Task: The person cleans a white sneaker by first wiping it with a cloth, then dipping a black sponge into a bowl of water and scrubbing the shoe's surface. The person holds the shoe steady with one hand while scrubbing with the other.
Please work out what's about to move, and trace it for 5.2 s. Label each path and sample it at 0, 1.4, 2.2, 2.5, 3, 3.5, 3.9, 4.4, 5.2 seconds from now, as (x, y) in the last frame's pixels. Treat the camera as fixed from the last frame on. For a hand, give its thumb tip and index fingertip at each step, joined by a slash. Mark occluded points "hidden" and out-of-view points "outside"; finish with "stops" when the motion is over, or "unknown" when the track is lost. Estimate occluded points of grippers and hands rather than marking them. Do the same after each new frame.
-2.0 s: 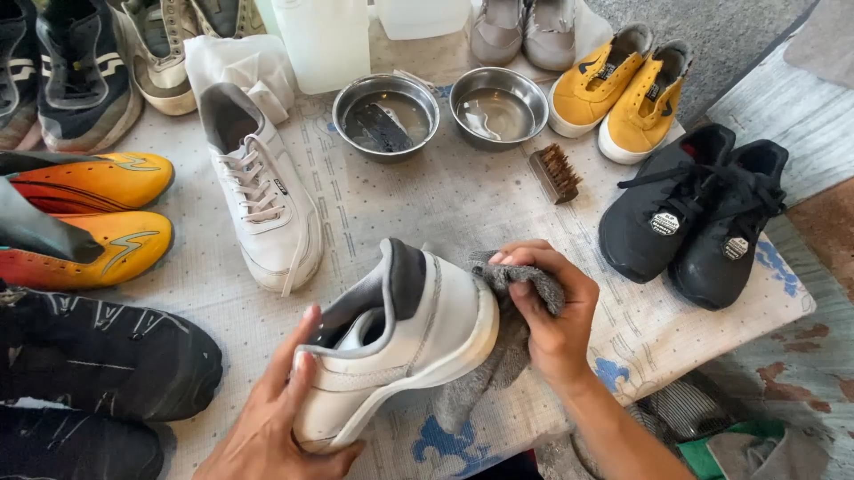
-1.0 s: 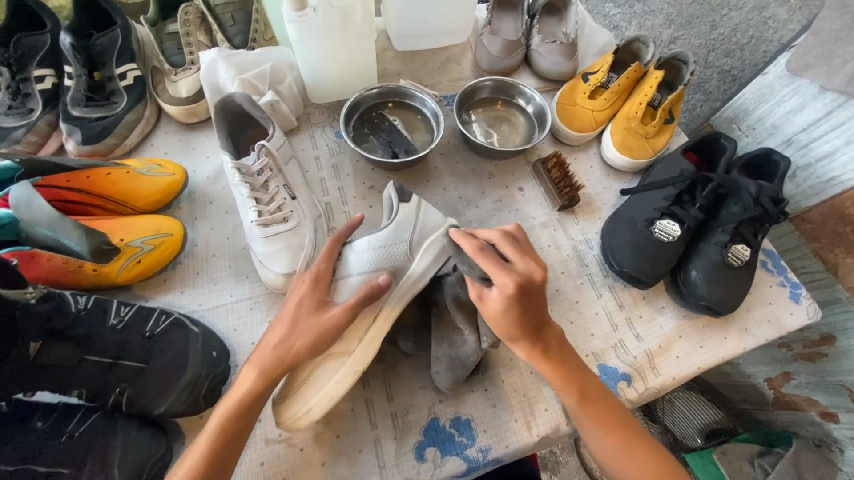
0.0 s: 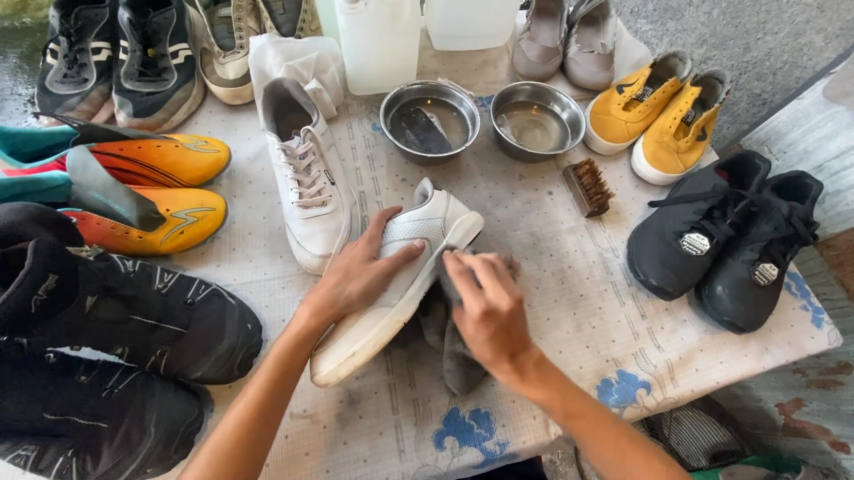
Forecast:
grey cloth: (456, 324) (453, 336) (458, 324) (455, 341) (551, 332) stops
black sponge with white edge: (423, 129) (423, 129) (423, 129) (423, 129) (423, 129) (417, 125) (414, 121) (432, 118) (431, 79)
left hand: (421, 245)/(400, 209) (412, 234)/(392, 210) (412, 235)/(395, 212) (411, 237)/(396, 211) (392, 244)/(404, 212) (368, 278)/(383, 216) (367, 277)/(382, 217) (366, 275)/(383, 216) (349, 281)/(386, 219)
right hand: (456, 272)/(443, 261) (437, 314)/(427, 295) (472, 255)/(455, 240) (443, 323)/(422, 312) (573, 247)/(570, 208) (417, 125)/(432, 123) (419, 141)/(436, 132) (435, 131)/(438, 105) (425, 104)/(435, 64)

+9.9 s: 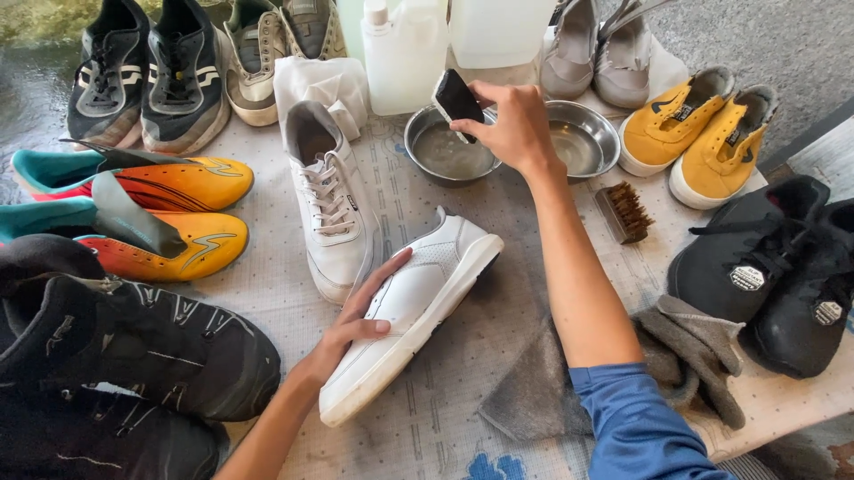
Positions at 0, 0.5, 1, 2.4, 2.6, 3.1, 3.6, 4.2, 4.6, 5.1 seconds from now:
black sponge with white edge: (458, 103) (460, 103) (457, 106) (452, 91) (472, 60) (466, 100) (490, 39) (483, 34) (454, 89) (562, 92)
right hand: (445, 125)/(467, 87) (449, 128)/(472, 84) (448, 129)/(468, 87) (463, 108)/(452, 83) (481, 93)/(480, 46) (460, 115)/(461, 82) (491, 62)/(505, 22) (483, 67)/(486, 31) (465, 107)/(455, 80) (559, 111)/(569, 71)

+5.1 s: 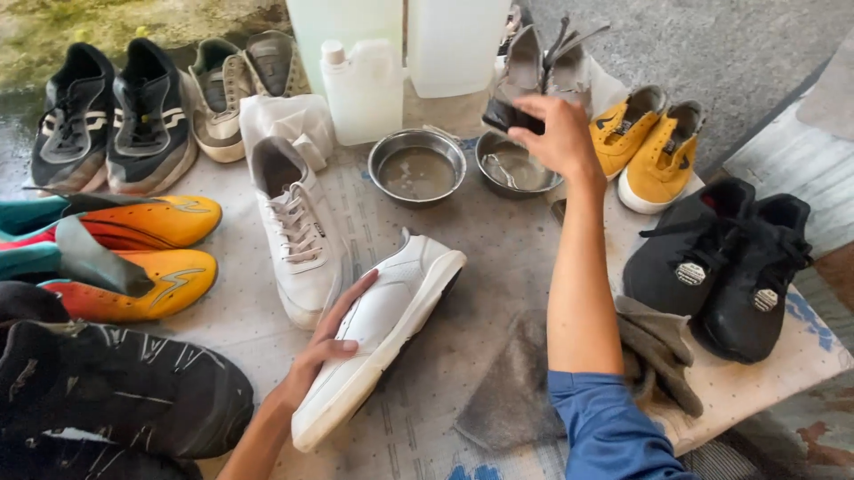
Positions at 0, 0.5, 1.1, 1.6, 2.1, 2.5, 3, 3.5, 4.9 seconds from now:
black sponge with white edge: (510, 117) (518, 154) (519, 146) (528, 112) (528, 112) (525, 111) (522, 110) stops
right hand: (509, 135)/(514, 99) (517, 169)/(525, 145) (511, 161)/(530, 125) (518, 135)/(537, 93) (516, 133)/(536, 93) (514, 132)/(534, 93) stops

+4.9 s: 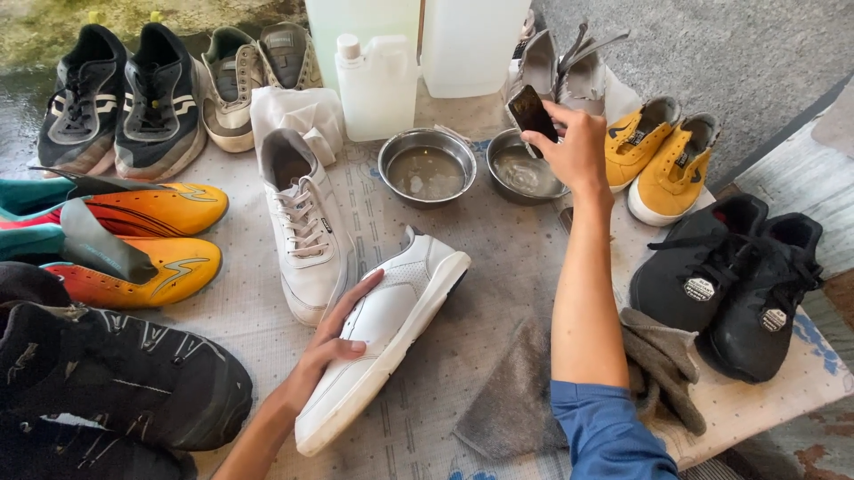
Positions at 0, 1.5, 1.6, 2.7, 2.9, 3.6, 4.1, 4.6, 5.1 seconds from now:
black sponge with white edge: (531, 116) (530, 127) (564, 75) (539, 132) (551, 115) (559, 120) (531, 140) (539, 152) (541, 132)
right hand: (521, 134)/(544, 99) (536, 140)/(524, 110) (565, 100)/(566, 59) (541, 146)/(527, 126) (547, 146)/(539, 121) (558, 132)/(562, 103) (546, 158)/(523, 129) (546, 169)/(532, 149) (547, 153)/(540, 121)

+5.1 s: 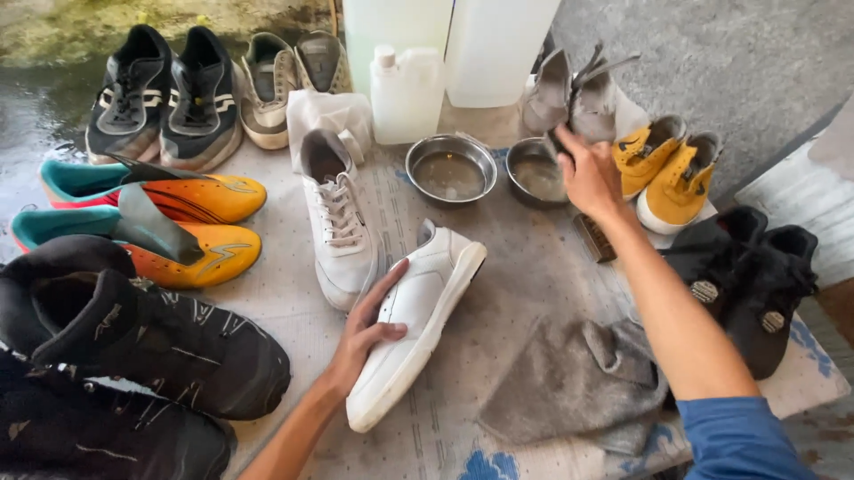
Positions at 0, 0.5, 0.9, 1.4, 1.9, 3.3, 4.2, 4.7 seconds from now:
black sponge with white edge: (559, 141) (563, 145) (566, 136) (559, 152) (556, 155) (563, 150) (560, 169) (584, 124)
right hand: (563, 160)/(558, 131) (568, 161)/(556, 138) (569, 153)/(558, 125) (561, 168)/(546, 148) (566, 166)/(550, 145) (565, 158)/(563, 129) (577, 155)/(582, 147) (578, 136)/(573, 116)

